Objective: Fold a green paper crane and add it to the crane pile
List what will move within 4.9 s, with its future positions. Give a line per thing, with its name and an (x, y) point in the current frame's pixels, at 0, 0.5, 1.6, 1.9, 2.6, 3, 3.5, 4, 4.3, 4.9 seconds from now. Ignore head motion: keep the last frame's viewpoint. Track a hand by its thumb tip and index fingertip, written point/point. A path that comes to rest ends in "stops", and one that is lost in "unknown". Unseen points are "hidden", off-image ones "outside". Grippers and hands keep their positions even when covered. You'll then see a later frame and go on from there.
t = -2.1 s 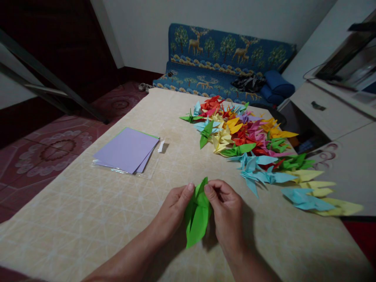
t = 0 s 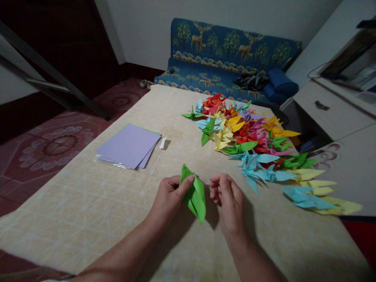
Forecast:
green origami paper: (193, 193) (186, 178) (190, 182) (190, 181) (193, 189) (195, 193) (198, 196) (196, 200) (197, 201) (198, 205)
left hand: (197, 178)/(195, 193) (185, 169)/(188, 177) (190, 175)/(189, 174) (190, 174)/(189, 176) (194, 180)/(193, 186) (198, 184)/(197, 191) (198, 184)/(200, 191) (197, 181)/(199, 190) (198, 182)/(201, 190) (201, 186)/(196, 187)
right hand: (221, 176)/(211, 183) (201, 185)/(203, 186) (204, 185)/(204, 190) (202, 186)/(202, 192) (201, 187)/(202, 186) (201, 188)/(207, 194) (203, 185)/(206, 190) (201, 188)/(203, 192) stops

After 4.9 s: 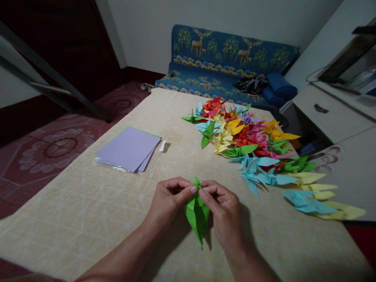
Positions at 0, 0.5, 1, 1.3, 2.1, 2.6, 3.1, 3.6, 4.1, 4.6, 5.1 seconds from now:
green origami paper: (198, 209) (200, 212) (205, 202) (204, 201) (201, 207) (200, 208) (203, 205) (206, 198) (208, 187) (204, 199) (201, 198)
left hand: (201, 190)/(195, 191) (202, 190)/(197, 184) (200, 188)/(196, 191) (201, 190)/(200, 192) (200, 190)/(200, 190) (201, 192)/(199, 196) (206, 198)/(203, 205) (204, 193)/(201, 196) (202, 198)/(196, 187) (198, 201)/(195, 204) (193, 206)/(191, 204)
right hand: (201, 192)/(202, 197) (201, 191)/(205, 194) (211, 184)/(215, 187) (211, 186)/(214, 188) (205, 188)/(209, 189) (203, 190)/(207, 192) (211, 183)/(215, 190) (216, 180)/(222, 188) (221, 178)/(224, 188) (217, 198)/(223, 189) (208, 205)/(206, 201)

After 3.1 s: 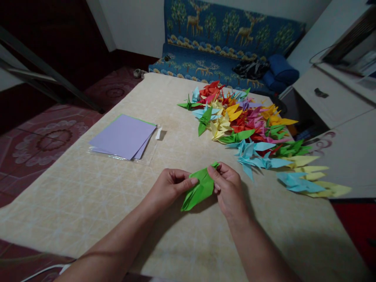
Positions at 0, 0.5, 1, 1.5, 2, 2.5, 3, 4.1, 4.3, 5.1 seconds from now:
green origami paper: (200, 187) (202, 181) (204, 171) (201, 183) (198, 182) (197, 182) (197, 182) (204, 184) (203, 180) (198, 194)
left hand: (202, 181)/(199, 188) (200, 176)/(198, 179) (198, 181)/(193, 171) (195, 184)/(192, 188) (190, 189)/(188, 188) (184, 185)/(184, 187) (183, 185)/(184, 188) (187, 191)/(192, 173) (187, 180)/(194, 175) (175, 207)/(192, 201)
right hand: (207, 167)/(211, 174) (212, 164)/(218, 172) (218, 162)/(221, 171) (213, 181)/(219, 173) (205, 188)/(202, 185) (205, 189)/(207, 188) (207, 186)/(208, 189) (220, 188)/(219, 189) (219, 191)/(220, 193) (231, 204)/(214, 192)

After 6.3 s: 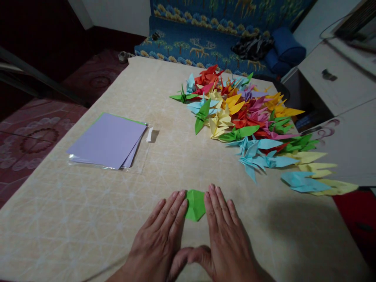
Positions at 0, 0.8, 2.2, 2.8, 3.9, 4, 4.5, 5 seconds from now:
green origami paper: (196, 204) (186, 204) (177, 221) (178, 187) (189, 200) (188, 204) (189, 197) (189, 200)
left hand: (190, 247)/(190, 205) (195, 241)/(197, 205) (161, 228)/(164, 234) (175, 188)/(177, 192) (174, 196)/(184, 188) (181, 210)/(192, 193) (174, 231)/(174, 197) (179, 220)/(187, 213)
right hand: (187, 250)/(205, 196) (167, 279)/(191, 195) (190, 215)/(184, 200) (173, 193)/(176, 189) (204, 199)/(201, 185) (189, 213)/(187, 188) (200, 217)/(204, 187) (200, 211)/(191, 204)

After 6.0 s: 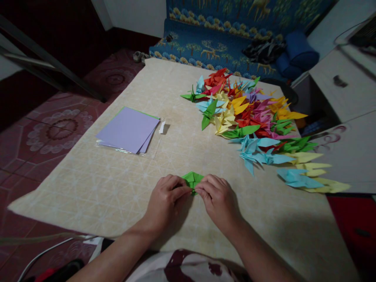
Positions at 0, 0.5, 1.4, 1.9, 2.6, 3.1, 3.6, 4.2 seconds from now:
green origami paper: (193, 183) (193, 183) (193, 183) (196, 175) (187, 192) stops
left hand: (188, 191)/(193, 193) (188, 188)/(189, 190) (182, 190)/(186, 185) (175, 179)/(172, 166) (189, 186)/(191, 182) (185, 207)/(189, 201) (183, 197)/(185, 198) (183, 195)/(183, 198)
right hand: (198, 187)/(196, 191) (198, 186)/(199, 191) (201, 182)/(201, 176) (192, 184)/(191, 181) (198, 199)/(192, 198) (194, 199)/(191, 197) (193, 194)/(192, 197) (193, 193)/(194, 197)

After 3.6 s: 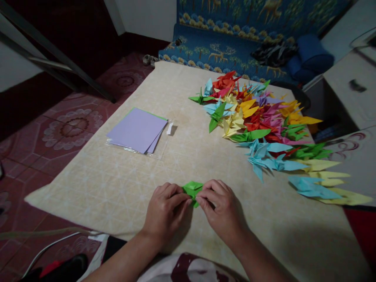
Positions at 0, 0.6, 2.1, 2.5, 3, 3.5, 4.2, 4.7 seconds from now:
green origami paper: (193, 193) (193, 192) (194, 193) (194, 192) (194, 194) (197, 203) (199, 185) (196, 188)
left hand: (189, 199)/(191, 200) (189, 197)/(188, 200) (190, 198)/(187, 195) (189, 195)/(188, 197) (190, 199)/(189, 184) (192, 207)/(191, 190) (188, 181)/(191, 187) (190, 205)/(196, 200)
right hand: (199, 197)/(198, 200) (199, 196)/(200, 200) (201, 199)/(201, 200) (202, 195)/(202, 200) (202, 191)/(203, 185) (202, 199)/(201, 194) (212, 191)/(208, 203) (203, 199)/(198, 193)

